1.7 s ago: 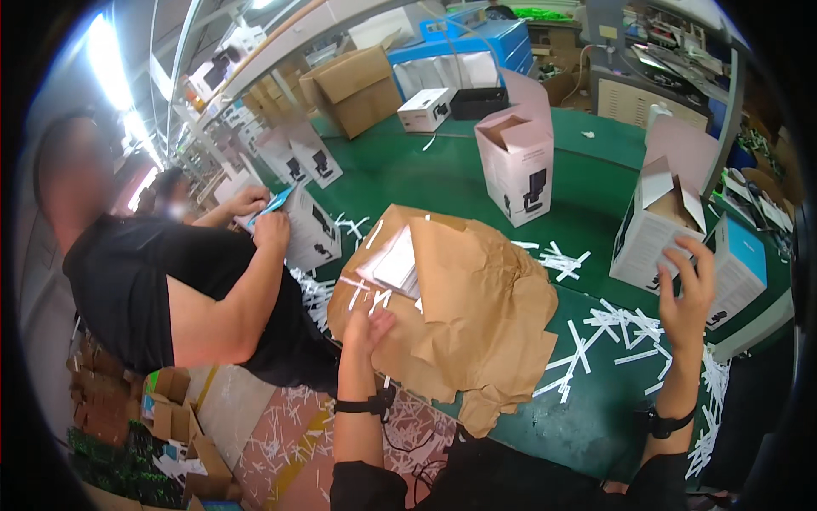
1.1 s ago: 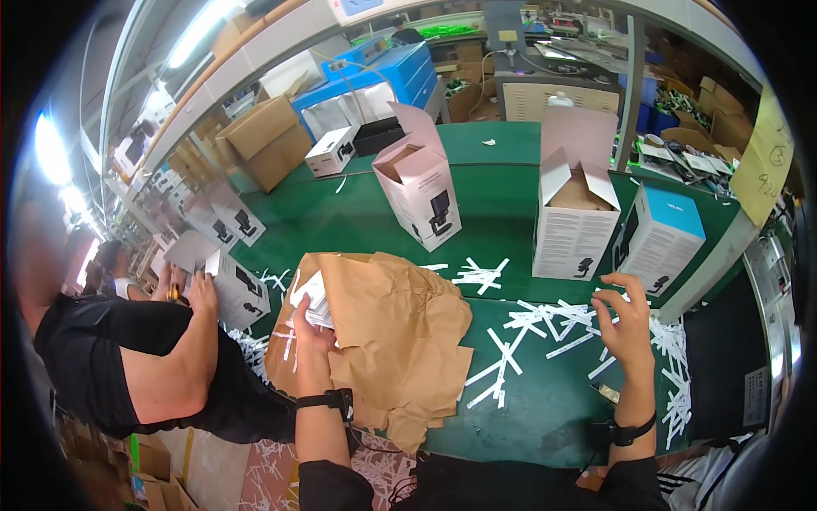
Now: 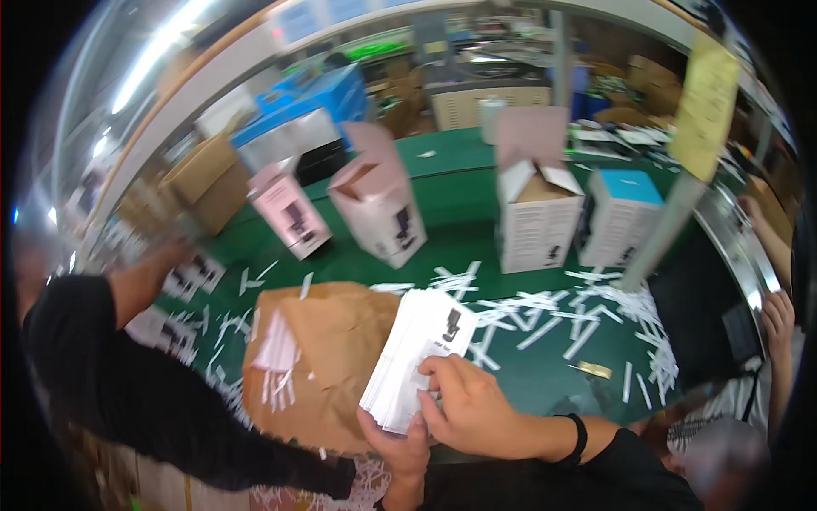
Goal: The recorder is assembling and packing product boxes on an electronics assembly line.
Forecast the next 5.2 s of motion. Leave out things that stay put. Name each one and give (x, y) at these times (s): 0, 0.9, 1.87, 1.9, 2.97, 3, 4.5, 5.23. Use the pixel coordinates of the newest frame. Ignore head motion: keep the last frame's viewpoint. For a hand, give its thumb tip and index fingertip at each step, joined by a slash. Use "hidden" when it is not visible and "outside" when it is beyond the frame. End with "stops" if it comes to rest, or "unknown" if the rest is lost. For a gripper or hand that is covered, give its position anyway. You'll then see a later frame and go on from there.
stack of white manuals: (416, 358) (484, 351) (484, 342) (484, 337) (495, 350) stops
white product box with blue lid: (537, 215) (537, 215) (540, 226) (538, 228) (544, 217) (546, 217) (563, 218) (569, 216)
single white manual: hidden hidden hidden hidden (542, 153) (546, 156) (550, 179) (559, 178)
left hand: (419, 418)/(363, 393) (446, 384)/(451, 366) (450, 366)/(431, 353) (446, 359)/(427, 348) (536, 172)/(528, 124) (538, 170)/(531, 124) (551, 190)/(540, 182) (560, 183)/(555, 169)
right hand: (424, 394)/(430, 378) (634, 358)/(635, 337) (569, 194)/(579, 186) (576, 189)/(582, 189) (591, 186)/(595, 192) (593, 186)/(596, 192) (613, 215)/(618, 181) (620, 215)/(630, 182)

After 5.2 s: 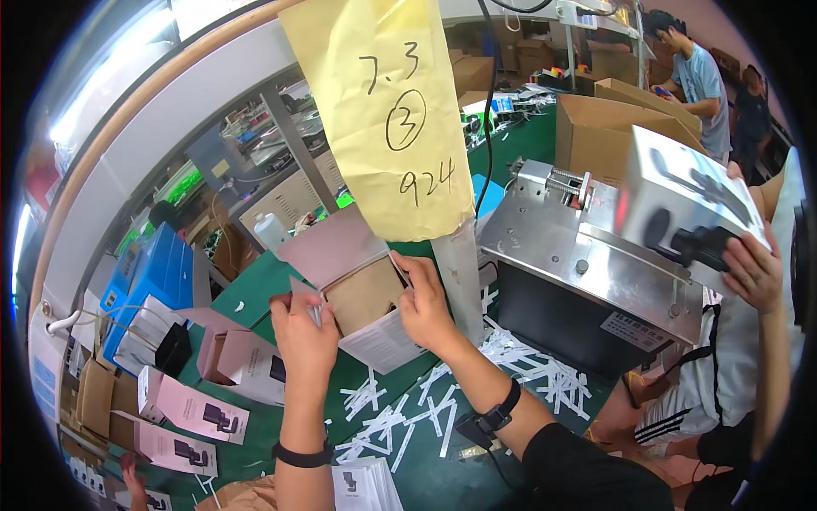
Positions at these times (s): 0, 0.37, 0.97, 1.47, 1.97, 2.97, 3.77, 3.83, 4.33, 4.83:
white product box with blue lid: (370, 313) (372, 311) (320, 348) (318, 345) (323, 342) (332, 329) (337, 344) (356, 331) (385, 313) (385, 313)
white product box with blue lid: (245, 363) (245, 363) (245, 363) (245, 363) (245, 363) (245, 363) (245, 363) (245, 363) (271, 321) (283, 308)
left hand: (322, 311)/(308, 302) (325, 313)/(309, 313) (303, 345)/(277, 320) (348, 379)/(327, 337) (320, 327)/(283, 298) (358, 356)/(341, 333) (349, 339)/(331, 309) (338, 361)/(310, 325) outside (236, 453)/(226, 438)
right hand: (407, 295)/(395, 255) (412, 293)/(398, 253) (363, 328)/(335, 290) (357, 329)/(340, 323) (362, 320)/(365, 251) (378, 342)/(375, 315) (403, 298)/(408, 288) (404, 295)/(407, 285) (287, 370)/(261, 340) (280, 337)/(294, 316)

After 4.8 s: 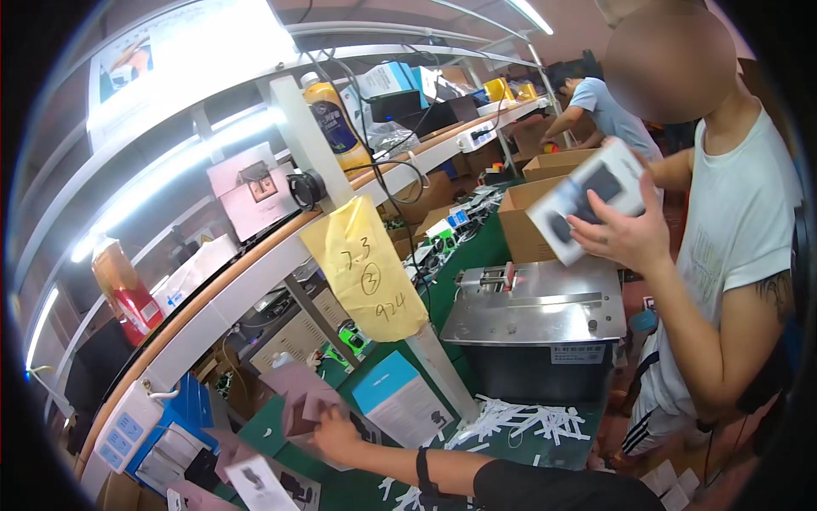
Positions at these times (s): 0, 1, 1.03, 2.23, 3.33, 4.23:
white product box with blue lid: (313, 416) (331, 449) (331, 447) (353, 440) (372, 430) (379, 424)
single white manual: (259, 485) (280, 439) (281, 438) hidden hidden hidden
left hand: outside (301, 453)/(257, 444) (303, 450)/(259, 441) (336, 449)/(295, 428) (358, 443)/(338, 427) (364, 439)/(350, 422)
right hand: (312, 442)/(321, 426) (356, 442)/(345, 420) (354, 441)/(344, 416) (358, 421)/(344, 401) (371, 434)/(357, 410) (378, 429)/(373, 410)

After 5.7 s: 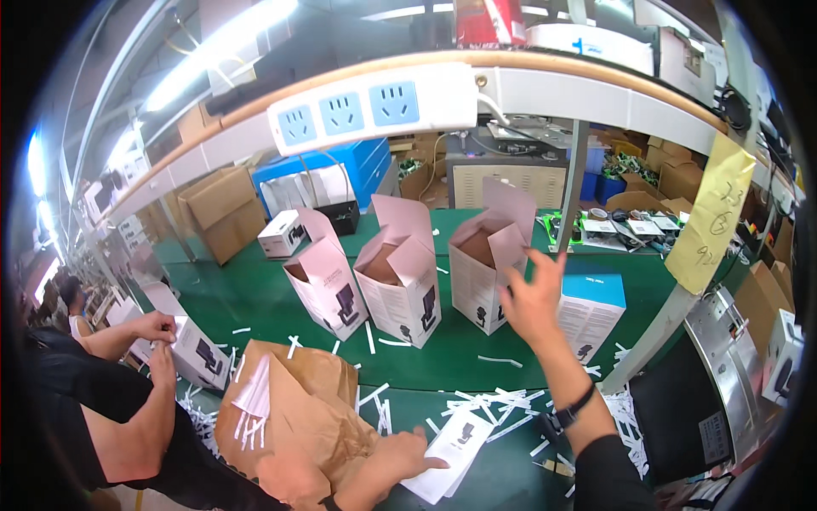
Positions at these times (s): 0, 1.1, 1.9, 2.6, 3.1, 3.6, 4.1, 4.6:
white product box with blue lid: (489, 271) (511, 320) (549, 312) (548, 315) (559, 319) (571, 336) (570, 332) (574, 330)
single white manual: (452, 450) (432, 423) (505, 324) (517, 282) hidden hidden hidden hidden
left hand: (450, 459)/(419, 441) (429, 420)/(427, 399) (492, 343)/(489, 333) (511, 298)/(505, 276) (551, 322)/(548, 305) (564, 318)/(557, 284) (566, 329)/(568, 292) (568, 352)/(579, 315)
right hand: (508, 288)/(513, 270) (530, 339)/(538, 333) (555, 318)/(588, 282) (559, 321)/(574, 292) (578, 324)/(582, 310) (605, 320)/(623, 289) (607, 330)/(612, 309) (609, 339)/(612, 324)

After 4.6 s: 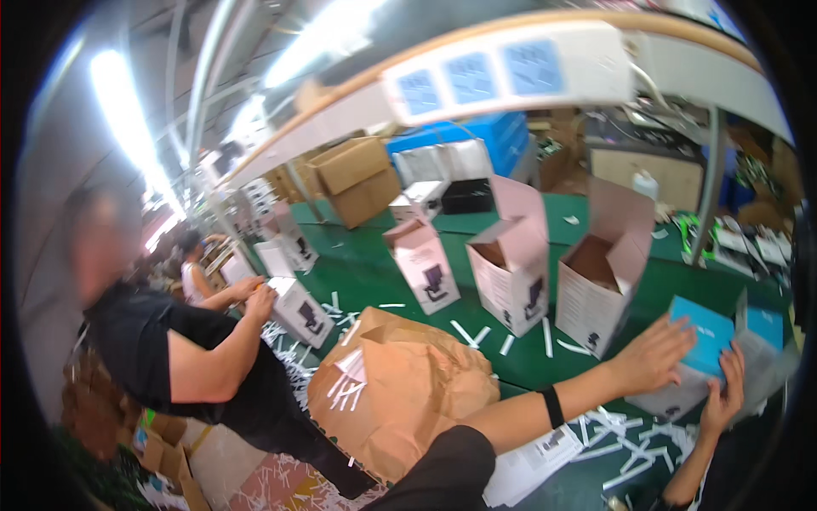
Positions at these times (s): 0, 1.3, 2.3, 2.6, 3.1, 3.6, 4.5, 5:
white product box with blue lid: (684, 359) (702, 356) (725, 360) stops
white product box with blue lid: (596, 290) (596, 290) (623, 286) (619, 290) (637, 320) (647, 315) (655, 330) (665, 334)
single white manual: hidden hidden (541, 454) (575, 389) (616, 242) (605, 258) hidden hidden
left hand: (672, 383)/(693, 343) (683, 362)/(687, 355) (538, 472)/(528, 423) (508, 444)/(492, 425) (618, 256)/(607, 236) (600, 285)/(582, 243) (629, 308)/(630, 244) (645, 329)/(642, 296)
right hand: (713, 378)/(720, 361) (709, 374)/(720, 369) (641, 307)/(654, 280) (618, 302)/(627, 293) (616, 333)/(644, 309) (642, 337)/(684, 310) (677, 327)/(725, 306) (668, 339)/(683, 327)

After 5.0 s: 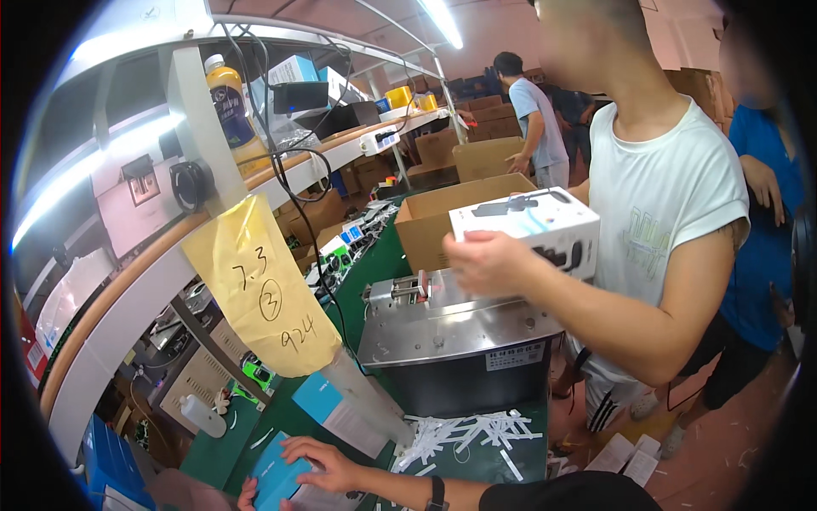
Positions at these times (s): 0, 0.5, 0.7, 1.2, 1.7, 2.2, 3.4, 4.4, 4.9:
single white manual: hidden hidden hidden hidden hidden outside outside (240, 463) hidden
left hand: (284, 499)/(257, 488) (290, 504)/(280, 489) (302, 502)/(287, 489) (310, 495)/(302, 489) (316, 467)/(308, 456) outside outside (261, 496)/(243, 488) (251, 492)/(218, 475)
right hand: (298, 480)/(291, 464) (310, 481)/(303, 466) (323, 487)/(310, 467) (331, 481)/(326, 467) (331, 436)/(330, 431) (269, 501)/(258, 494) outside/(301, 509) (313, 482)/(292, 467) (314, 473)/(296, 460)

